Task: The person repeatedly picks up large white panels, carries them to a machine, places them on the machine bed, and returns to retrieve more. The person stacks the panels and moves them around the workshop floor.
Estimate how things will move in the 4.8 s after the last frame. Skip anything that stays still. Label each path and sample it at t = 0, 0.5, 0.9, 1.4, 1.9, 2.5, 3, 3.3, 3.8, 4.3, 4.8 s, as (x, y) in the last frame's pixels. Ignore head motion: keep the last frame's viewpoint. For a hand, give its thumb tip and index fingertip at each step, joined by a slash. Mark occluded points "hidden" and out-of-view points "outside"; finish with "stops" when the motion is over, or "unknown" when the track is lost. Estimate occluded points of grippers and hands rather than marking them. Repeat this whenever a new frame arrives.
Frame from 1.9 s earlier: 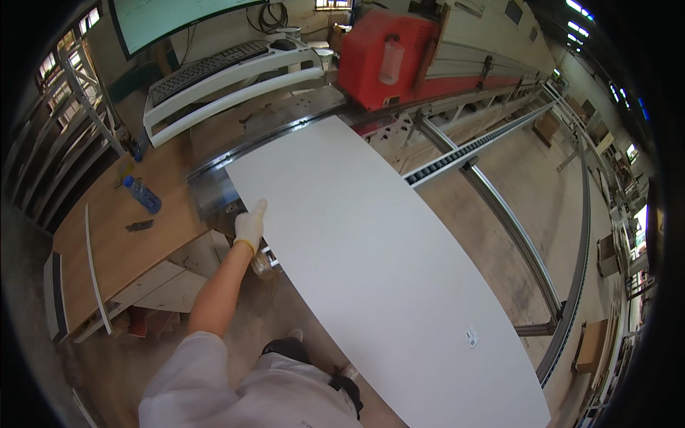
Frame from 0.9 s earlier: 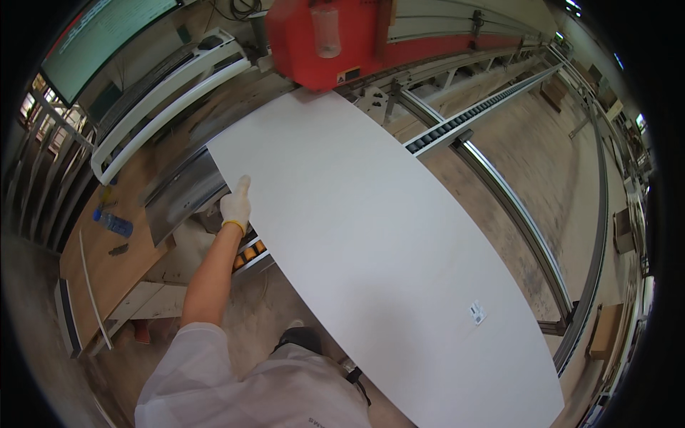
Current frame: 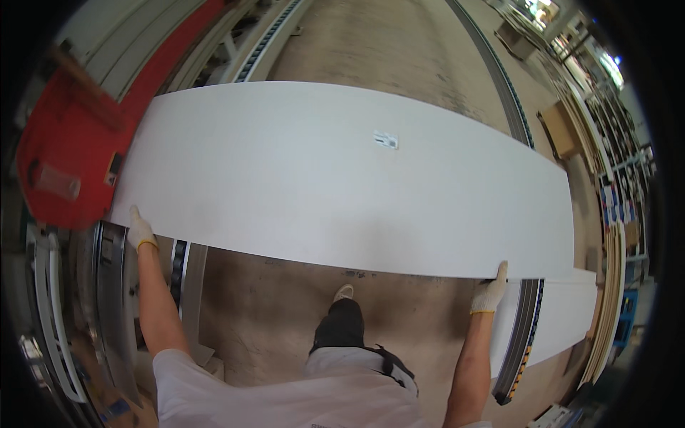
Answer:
large white panel: (348, 177) (396, 127) outside stops
large white panel: (559, 310) (559, 310) (559, 310) (551, 300) (575, 322) (537, 332) (390, 351) (320, 366) (256, 337) (261, 321) (228, 314)
left hand: (132, 204)/(145, 222) (276, 161)/(277, 176) (538, 279)/(528, 276) (501, 296)/(496, 287) (551, 292)/(532, 286) (452, 352)/(444, 345) outside/(240, 408) (160, 396)/(167, 387) (135, 330)/(136, 324) (125, 325)/(126, 316) (119, 320)/(136, 326)
right hand: (506, 260)/(496, 255) (527, 318)/(519, 317) (512, 346)/(509, 351) (501, 345)/(490, 354) (535, 373)/(523, 370) (467, 361)/(458, 350) (511, 370)/(505, 355) (487, 371)/(483, 353) (392, 377)/(385, 355) (485, 364)/(488, 350) (449, 372)/(448, 358)

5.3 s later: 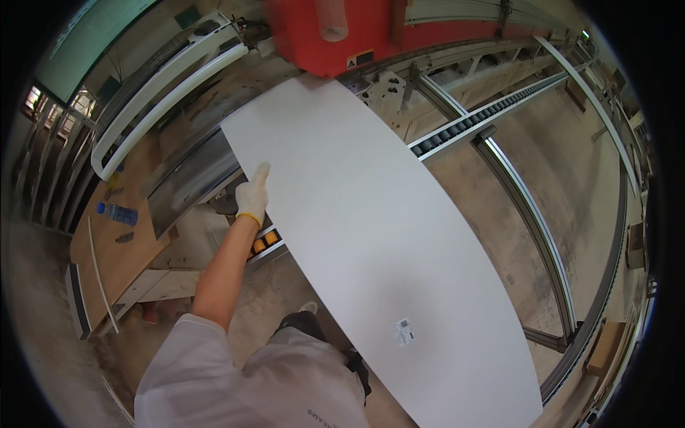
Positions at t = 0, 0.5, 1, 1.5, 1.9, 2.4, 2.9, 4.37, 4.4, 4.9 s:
large white panel: (385, 246) (458, 198) (501, 236) (577, 79) stops
large white panel: outside outside outside outside outside outside outside (438, 336) (426, 335) (353, 299)
left hand: (265, 163)/(266, 185) (329, 124)/(319, 148) (327, 94)/(317, 107) (508, 249)/(504, 246) (538, 412)/(536, 402) (507, 413)/(509, 403) (556, 410)/(545, 405) (323, 342)/(329, 333) (296, 322)/(305, 316) (172, 231)/(197, 218)
right hand: outside/(463, 423) (505, 384)/(509, 376) (492, 310)/(488, 303) outside outside outside outside outside outside outside/(427, 407)

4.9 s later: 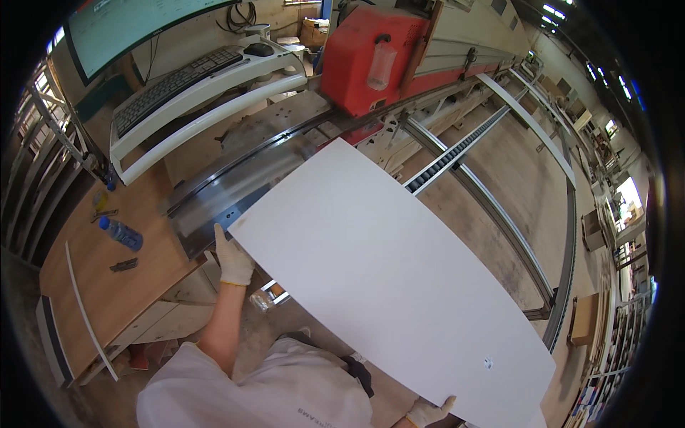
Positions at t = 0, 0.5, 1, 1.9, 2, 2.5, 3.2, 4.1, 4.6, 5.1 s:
large white panel: (401, 284) (391, 279) (396, 269) (385, 258) (386, 257) (421, 239) (470, 252) (526, 145) stops
large white panel: hidden hidden hidden hidden hidden hidden (566, 385) (535, 417) (536, 419) (568, 397)
left hand: (216, 221)/(245, 213) (269, 227)/(270, 223) (281, 213)/(278, 220) (283, 205)/(275, 235) (285, 203)/(277, 233) (327, 173)/(311, 194) (336, 145)/(321, 159) (529, 382)/(524, 372) (519, 392)/(512, 382) (551, 379)/(541, 385)
right hand: (457, 398)/(455, 382) (439, 388)/(429, 370) (481, 417)/(478, 408) (491, 402)/(486, 395) (492, 396)/(487, 389) (507, 372)/(500, 364) (527, 322)/(522, 320) outside outside outside/(522, 425)

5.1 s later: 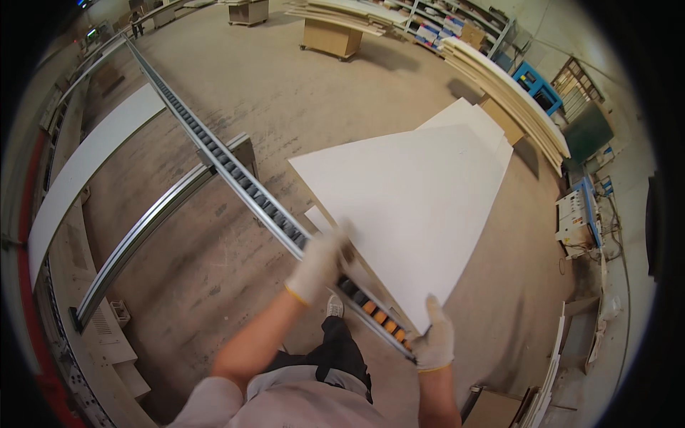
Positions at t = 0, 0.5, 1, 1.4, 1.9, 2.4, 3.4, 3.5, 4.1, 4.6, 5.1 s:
large white panel: (412, 209) (237, 331) (189, 424) outside outside outside (273, 338) (272, 334) (278, 336) (250, 379) outside
left hand: (345, 228)/(348, 253) (194, 352)/(205, 344) outside outside outside outside outside outside outside outside outside
right hand: (429, 300)/(416, 299) (362, 314)/(347, 297) (387, 331)/(373, 312) outside/(307, 408) outside/(280, 415) outside (353, 254)/(358, 253) (358, 255)/(361, 264) (399, 284)/(397, 286) (388, 280)/(388, 275) (396, 292)/(410, 284)

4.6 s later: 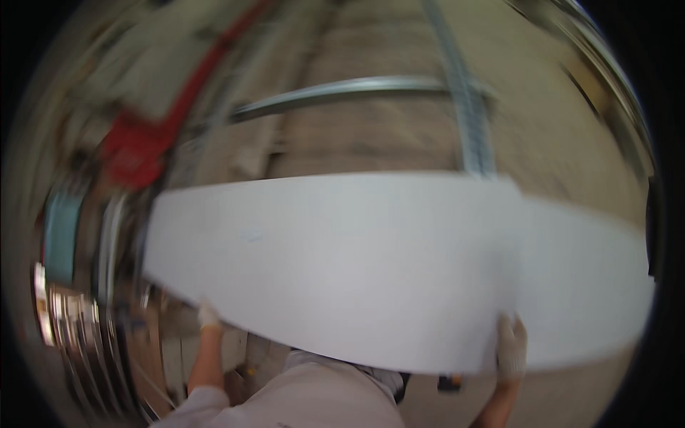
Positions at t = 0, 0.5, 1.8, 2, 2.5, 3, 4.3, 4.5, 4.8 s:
large white panel: (332, 262) (289, 233) (269, 233) (271, 228) (263, 225) (271, 207) (319, 92) (300, 9) (300, 9)
large white panel: (594, 313) (594, 313) (594, 313) (594, 313) (594, 313) (594, 313) (594, 313) (594, 313) (574, 239)
left hand: (201, 295)/(215, 298) (206, 290)/(227, 303) (195, 283)/(216, 294) (195, 279)/(208, 295) (163, 254)/(176, 268) (166, 231)/(178, 247) (264, 125)/(260, 132) (469, 137)/(457, 142) (491, 206)/(488, 194)
right hand: (504, 315)/(505, 312) (499, 332)/(508, 340) (418, 375)/(441, 365) (410, 351)/(436, 344) (426, 341)/(448, 321) (422, 269)/(440, 256) (523, 220)/(517, 218) (525, 307)/(517, 314) (462, 292)/(455, 296)

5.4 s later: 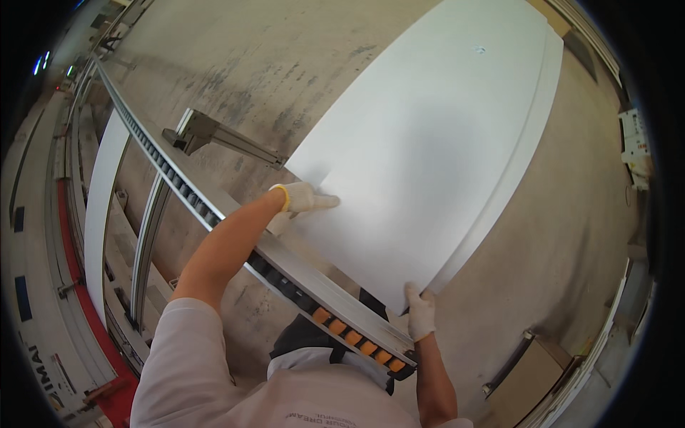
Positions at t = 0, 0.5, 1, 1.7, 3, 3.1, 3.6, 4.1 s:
large white panel: (433, 160) (429, 160) (329, 282) (195, 354) (201, 415) (202, 415) (200, 398) (187, 385)
left hand: (337, 203)/(311, 210) (333, 189)/(306, 203) (175, 240)/(208, 236) (160, 413)/(165, 406) outside/(219, 423) (210, 427)/(216, 420) (207, 425)/(220, 421) (195, 417)/(208, 413)
right hand: (412, 282)/(408, 286) (434, 295)/(423, 299) (346, 392)/(339, 376) (366, 315)/(361, 286) (250, 424)/(251, 416) (255, 425)/(254, 414) (294, 377)/(301, 354) unknown

